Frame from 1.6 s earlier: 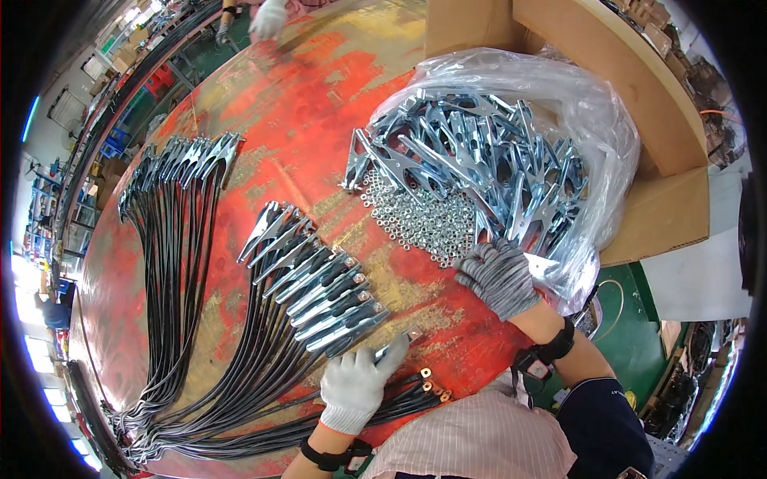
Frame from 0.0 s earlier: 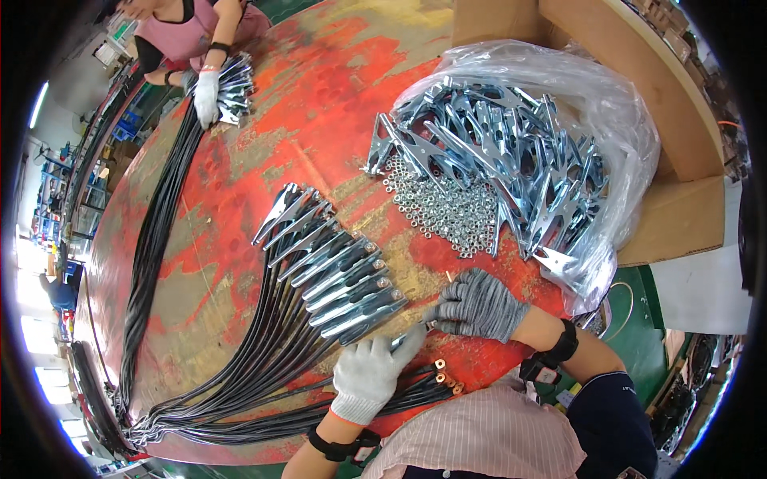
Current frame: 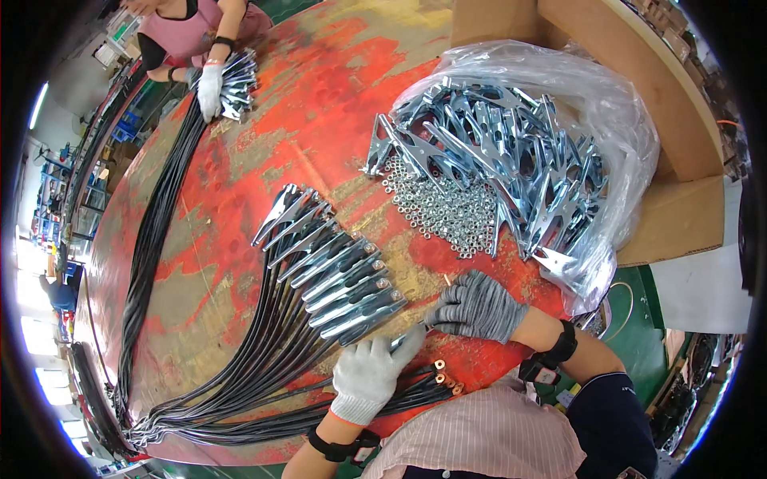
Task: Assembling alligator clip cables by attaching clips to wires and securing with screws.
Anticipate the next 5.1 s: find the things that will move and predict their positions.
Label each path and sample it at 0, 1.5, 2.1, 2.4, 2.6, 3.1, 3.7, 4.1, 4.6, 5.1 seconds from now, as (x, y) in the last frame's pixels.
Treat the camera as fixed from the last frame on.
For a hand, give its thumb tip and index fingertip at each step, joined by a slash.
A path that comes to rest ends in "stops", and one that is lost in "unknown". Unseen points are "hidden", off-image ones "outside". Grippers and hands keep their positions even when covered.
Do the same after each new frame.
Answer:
silver alligator clip: (399, 341) (382, 312) (382, 313) (382, 314) (382, 315) (379, 321) stops
silver alligator clip: hidden hidden hidden hidden hidden hidden (556, 230) (521, 284) (458, 358) (448, 362)
black cable with copper lug: (282, 396) (268, 404) (269, 405) (268, 403) stops
black cable with copper lug: hidden hidden hidden hidden hidden (305, 395) (279, 417) (285, 415) (279, 409) (278, 412)
small copper scrap: (447, 280) hidden (448, 369) (516, 360) hidden hidden hidden hidden hidden hidden
left hand: (393, 352)/(418, 328) (379, 343)/(376, 318) (373, 348)/(370, 324) (371, 350)/(367, 328) (369, 353)/(365, 333) (374, 369)/(368, 357) (374, 384)/(370, 376) (372, 371)/(370, 358) (375, 381)/(378, 368) (375, 392)/(382, 377)
right hand: (437, 331)/(444, 315) (485, 337)/(470, 324) (457, 370)/(464, 356) (525, 361)/(527, 351) (572, 348)/(575, 343) (572, 316)/(565, 307) (552, 245)/(560, 232) (596, 254)/(601, 231) (494, 352)/(488, 337) (475, 365)/(462, 348)

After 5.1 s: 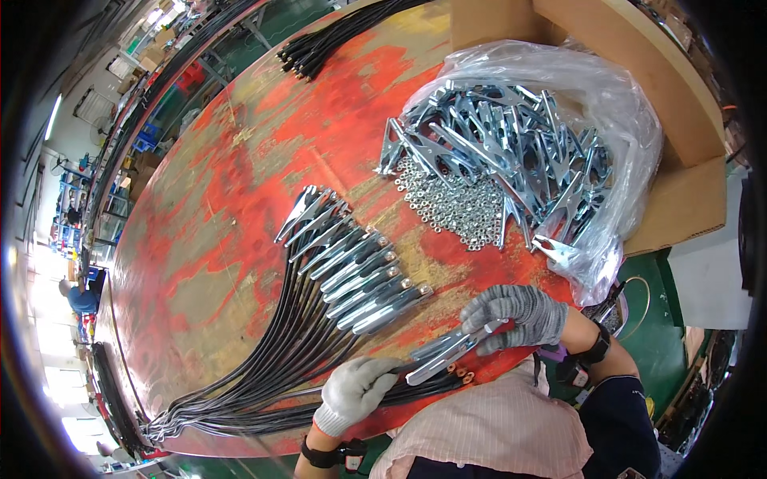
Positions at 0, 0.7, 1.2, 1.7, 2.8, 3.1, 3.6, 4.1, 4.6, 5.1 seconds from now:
silver alligator clip: (455, 347) (509, 323) (441, 364) (440, 375) (418, 369) (420, 341) (429, 333) stops
black cable with copper lug: (294, 396) (295, 392) (296, 399) (301, 403) (304, 392) (297, 403) (315, 376) stops
left hand: (388, 378)/(395, 365) (398, 372)/(399, 356) (394, 383)/(402, 367) (406, 387)/(407, 375) (397, 386)/(399, 366) (403, 367)/(397, 341) (420, 345)/(445, 325) stops
right hand: (482, 351)/(468, 333) (536, 312)/(529, 285) (479, 365)/(464, 352) (464, 372)/(451, 355) (449, 334)/(428, 339) (454, 314)/(436, 318) (478, 261)/(478, 254) (485, 267)/(489, 256) (466, 325)/(470, 309) (457, 326)/(463, 309)

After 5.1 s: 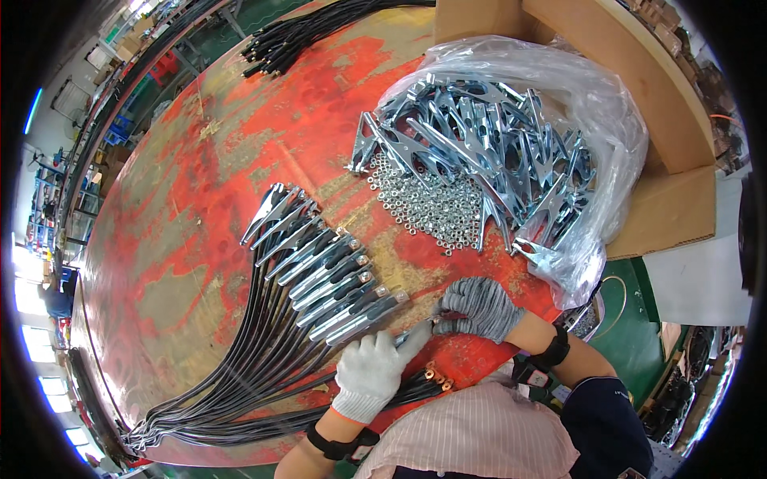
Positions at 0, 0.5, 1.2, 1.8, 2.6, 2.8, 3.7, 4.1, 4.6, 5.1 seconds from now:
silver alligator clip: (404, 336) (404, 339) (392, 321) (349, 287) (367, 293) stops
silver alligator clip: hidden hidden hidden hidden hidden (527, 219) (530, 235) (469, 343) (433, 366) (468, 359)
black cable with copper lug: (288, 393) (290, 393) (284, 396) (256, 402) (266, 391) stops
black cable with copper lug: hidden hidden hidden hidden (270, 424) (276, 421) (267, 400) (271, 416) stops
left hand: (396, 347)/(420, 326) (396, 349)/(420, 328) (401, 337)/(413, 313) (359, 322)/(352, 285) (292, 422)/(281, 413) (301, 425)/(283, 415) (350, 342)/(342, 336) (350, 382)/(347, 363) (374, 393)/(381, 373) (377, 391)/(380, 374)
right hand: (435, 332)/(440, 315) (454, 345)/(451, 319) (486, 317)/(484, 298) (557, 192)/(560, 189) unknown

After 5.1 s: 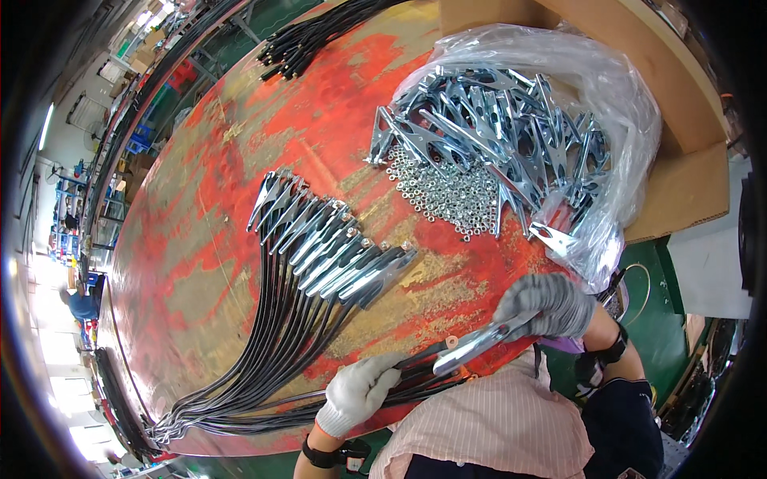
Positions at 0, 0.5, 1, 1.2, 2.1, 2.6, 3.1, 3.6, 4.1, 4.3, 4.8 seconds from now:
silver alligator clip: (484, 341) (440, 367) (461, 344) (484, 340) (436, 358) (436, 364) (426, 385) (426, 391) (429, 400) (425, 403) (412, 386)
left hand: (396, 374)/(400, 358) (392, 391)/(400, 375) (391, 380)/(396, 362) (391, 376)/(395, 356) (386, 387)/(395, 374) (395, 378)/(403, 359) (410, 390)/(410, 374) (405, 395)/(400, 383) (416, 403)/(409, 391) (415, 407)/(414, 392) (398, 405)/(399, 384)
right hand: (509, 330)/(497, 313) (467, 360)/(451, 344) (472, 346)/(465, 322) (504, 329)/(491, 309) (459, 350)/(448, 336) (456, 360)/(443, 342) (444, 380)/(431, 362) (442, 387)/(430, 371) (443, 392)/(434, 380) (438, 400)/(428, 387) (434, 380)/(417, 365)

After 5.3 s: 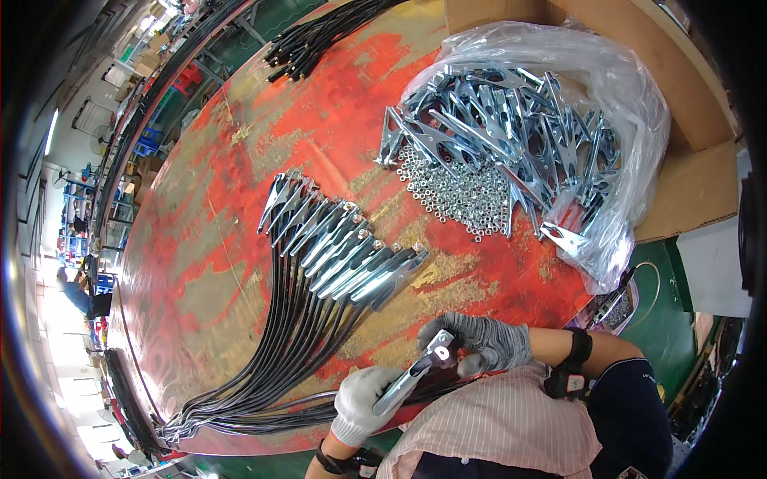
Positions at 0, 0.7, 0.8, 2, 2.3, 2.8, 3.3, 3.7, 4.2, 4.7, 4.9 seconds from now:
silver alligator clip: (413, 372) (416, 366) (416, 366) (429, 325) (430, 322) (427, 323) (427, 324) (427, 321) (389, 285) (405, 272) (397, 285)
black cable with copper lug: (306, 399) (308, 396) (308, 396) (326, 374) (326, 372) (325, 375) (323, 374) (322, 373) (302, 384) (311, 371) (305, 381)
left hand: (409, 387)/(402, 378) (409, 382)/(406, 370) (409, 382)/(407, 370) (428, 334)/(447, 309) (427, 334)/(447, 308) (427, 333)/(444, 309) (425, 332)/(441, 311) (424, 331)/(443, 306) (403, 296)/(406, 272) (412, 311)/(405, 282) (362, 371)/(351, 351)
right hand: (446, 364)/(425, 345) (439, 317)/(422, 338) (439, 317)/(422, 338) (486, 248)/(491, 238) (473, 295)/(476, 280) (462, 314)/(468, 299) (460, 330)/(451, 296) (479, 322)/(464, 309) (515, 273)/(510, 252) (573, 211)/(571, 188) (582, 204)/(581, 181)

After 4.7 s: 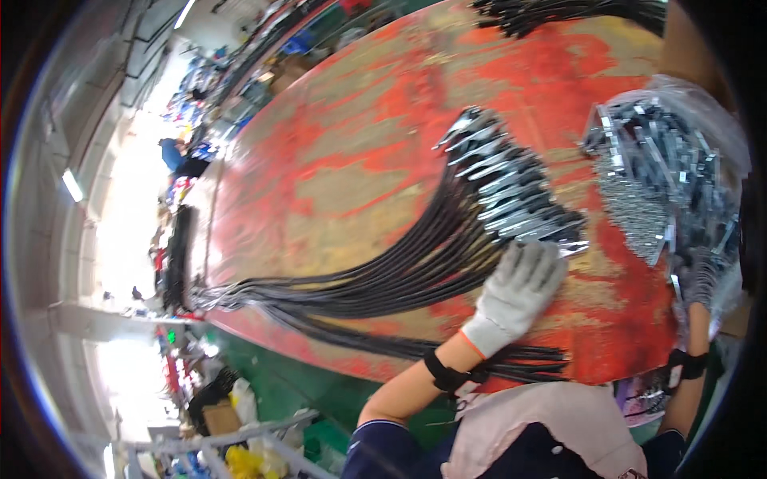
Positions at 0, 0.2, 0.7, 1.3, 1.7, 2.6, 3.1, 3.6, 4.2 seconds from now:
silver alligator clip: hidden hidden (712, 246) (640, 334) (591, 343) (524, 375) (524, 345) (527, 339) (536, 305)
black cable with copper lug: (413, 304) (394, 313) stops
black cable with copper lug: hidden hidden (384, 344) (424, 320) (417, 331) (419, 335) (410, 336) (410, 336) (426, 319)
left hand: (541, 289)/(553, 259) (464, 326)/(468, 302) (370, 340)/(373, 335) (523, 336)/(529, 321) (507, 340)/(511, 324) (510, 374)/(520, 359) (498, 358)/(512, 338) (501, 351)/(511, 334) (531, 313)/(554, 298)
right hand: (680, 275)/(686, 255) (687, 275)/(693, 254) (719, 277)/(730, 259) (667, 343)/(658, 316) (606, 359)/(603, 336) (542, 368)/(535, 354) (556, 348)/(545, 323) (571, 314)/(546, 315) (599, 249)/(601, 244)

